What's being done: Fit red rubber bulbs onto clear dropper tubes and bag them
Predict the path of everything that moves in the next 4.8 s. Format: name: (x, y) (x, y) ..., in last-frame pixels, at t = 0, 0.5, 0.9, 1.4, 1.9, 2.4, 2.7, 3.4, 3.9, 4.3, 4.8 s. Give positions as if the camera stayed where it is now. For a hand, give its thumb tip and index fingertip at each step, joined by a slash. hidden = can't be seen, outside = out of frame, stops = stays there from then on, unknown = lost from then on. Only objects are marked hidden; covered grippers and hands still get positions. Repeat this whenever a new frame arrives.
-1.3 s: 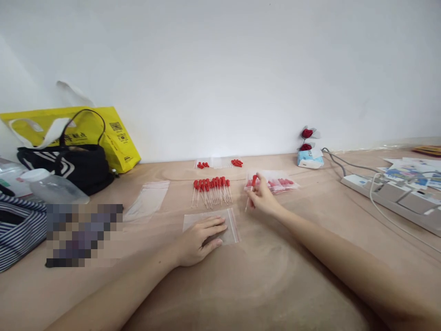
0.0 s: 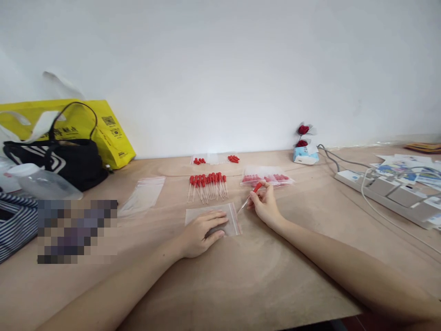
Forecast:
clear zip bag: (213, 221) (214, 218) (214, 221) (218, 221) (222, 219) stops
red-bulb dropper: (251, 197) (238, 205) (226, 220) stops
red-bulb dropper: hidden hidden hidden (226, 185) (226, 185) (225, 186) (226, 184) (257, 191) (234, 207) (225, 217) (225, 217)
left hand: (222, 233)/(231, 221) (222, 231)/(228, 214) (223, 230)/(228, 212) (210, 238)/(217, 217) (215, 237)/(221, 214) (211, 233)/(218, 215) (211, 237)/(218, 217) stops
right hand: (250, 192)/(259, 184) (242, 198)/(248, 196) (233, 221)/(237, 217) (237, 217)/(240, 216) (240, 211)/(238, 215) (224, 179)/(224, 178) (225, 180)/(225, 179) (262, 181)/(264, 180) (239, 204)/(244, 201) (241, 196)/(242, 199) (217, 181)/(224, 174)

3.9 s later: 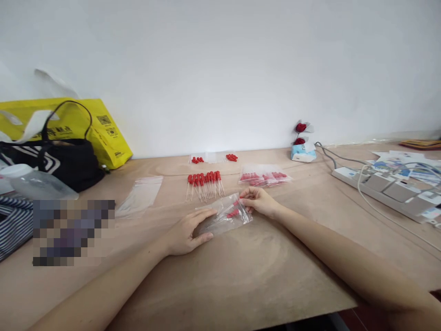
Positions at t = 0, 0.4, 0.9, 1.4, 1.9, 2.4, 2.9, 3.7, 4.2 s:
red-bulb dropper: (233, 205) (223, 215) stops
red-bulb dropper: hidden (220, 182) (219, 181) (229, 176) (259, 188) (238, 200) (232, 204) (222, 211) (222, 211)
right hand: (238, 202)/(242, 199) (239, 195)/(240, 197) (216, 180)/(222, 173) (229, 175)/(231, 167) (261, 184)/(269, 177) (245, 191)/(250, 190) unknown

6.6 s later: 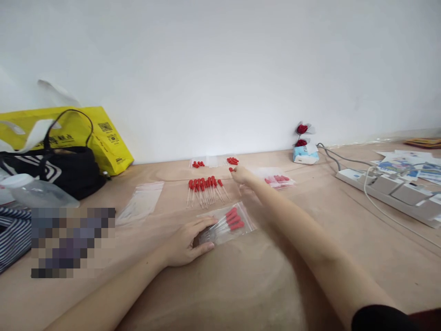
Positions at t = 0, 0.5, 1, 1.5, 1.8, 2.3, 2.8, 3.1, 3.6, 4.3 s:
clear zip bag: (225, 225) (226, 225) (225, 226) (225, 224) (225, 224) (225, 226) (226, 229) (225, 230) (228, 230) (249, 179)
red-bulb dropper: hidden (263, 198) (261, 206) (243, 222) (240, 220) (235, 228) (231, 233) (231, 235) (231, 238) hidden
left hand: (211, 246)/(218, 223) (212, 241)/(219, 221) (211, 243)/(219, 219) (213, 242)/(220, 219) (212, 242)/(220, 219) (213, 243)/(219, 220) (213, 244)/(220, 222) (212, 244)/(221, 223) (212, 247)/(222, 225) (167, 203)/(161, 196)

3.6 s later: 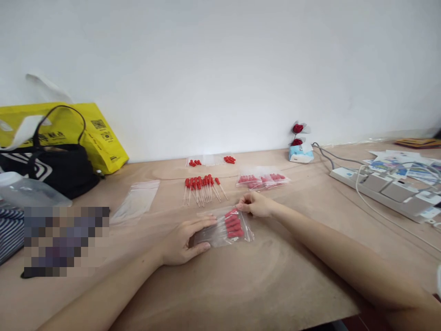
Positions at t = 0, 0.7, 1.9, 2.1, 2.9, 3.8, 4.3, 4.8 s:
clear zip bag: (224, 226) (246, 177) (241, 182) stops
clear zip bag: (138, 200) (136, 200) (143, 192) (199, 216) (215, 224) (219, 223) stops
red-bulb dropper: (220, 188) (220, 188) (236, 178) (256, 187) (248, 201) (224, 227) stops
red-bulb dropper: hidden hidden hidden hidden hidden (214, 187) (216, 188) (229, 191)
left hand: (209, 245)/(218, 223) (163, 202)/(158, 195) (151, 202)/(158, 191) (193, 228)/(211, 221) (213, 236)/(218, 219) (216, 234)/(222, 214) (210, 236)/(218, 225) unknown
right hand: (234, 210)/(242, 210) (251, 167)/(254, 171) (234, 185)/(235, 166) (252, 187)/(260, 171) (252, 193)/(257, 192) (239, 219)/(237, 220) (218, 192)/(216, 187) unknown

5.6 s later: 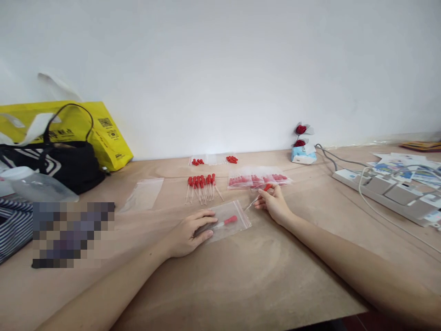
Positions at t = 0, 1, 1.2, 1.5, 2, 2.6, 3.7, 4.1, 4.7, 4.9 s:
red-bulb dropper: (258, 197) (224, 219) (223, 219) (223, 219) (223, 219) (223, 219) hidden hidden hidden hidden
red-bulb dropper: (217, 189) (217, 189) (217, 189) (219, 190) (225, 189) (249, 190) (236, 221) (227, 225) stops
right hand: (257, 189)/(267, 187) (238, 213)/(234, 217) (241, 202)/(238, 205) (222, 193)/(221, 188) (227, 189)/(224, 187) (253, 199)/(245, 191) (246, 219)/(251, 217) (240, 224)/(241, 225) (230, 186)/(224, 185) (222, 187)/(218, 187)

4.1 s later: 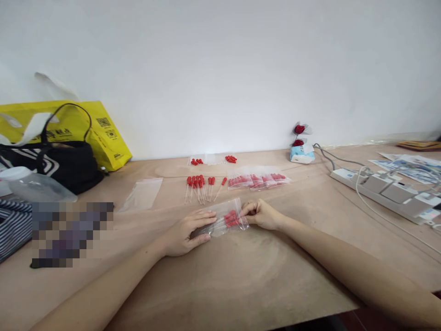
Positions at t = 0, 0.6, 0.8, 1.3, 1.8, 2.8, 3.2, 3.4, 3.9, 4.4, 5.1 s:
red-bulb dropper: (220, 188) (219, 188) (217, 188) (217, 191) (259, 198) (235, 210) (223, 215) stops
left hand: (209, 237)/(219, 221) (208, 234)/(218, 221) (208, 238)/(218, 221) (209, 237)/(218, 221) (208, 233)/(218, 221) (209, 235)/(218, 212) (209, 234)/(218, 212) (209, 235)/(218, 212) (210, 243)/(217, 212) (212, 244)/(217, 211) (209, 236)/(216, 218)
right hand: (239, 223)/(240, 224) (229, 185)/(223, 184) (221, 187)/(217, 187) (222, 190)/(219, 190) (261, 200)/(253, 198) (242, 210)/(241, 206) (232, 206)/(238, 201) (231, 206)/(238, 203) (244, 230)/(243, 213) (237, 216)/(242, 214) (210, 181)/(212, 182)

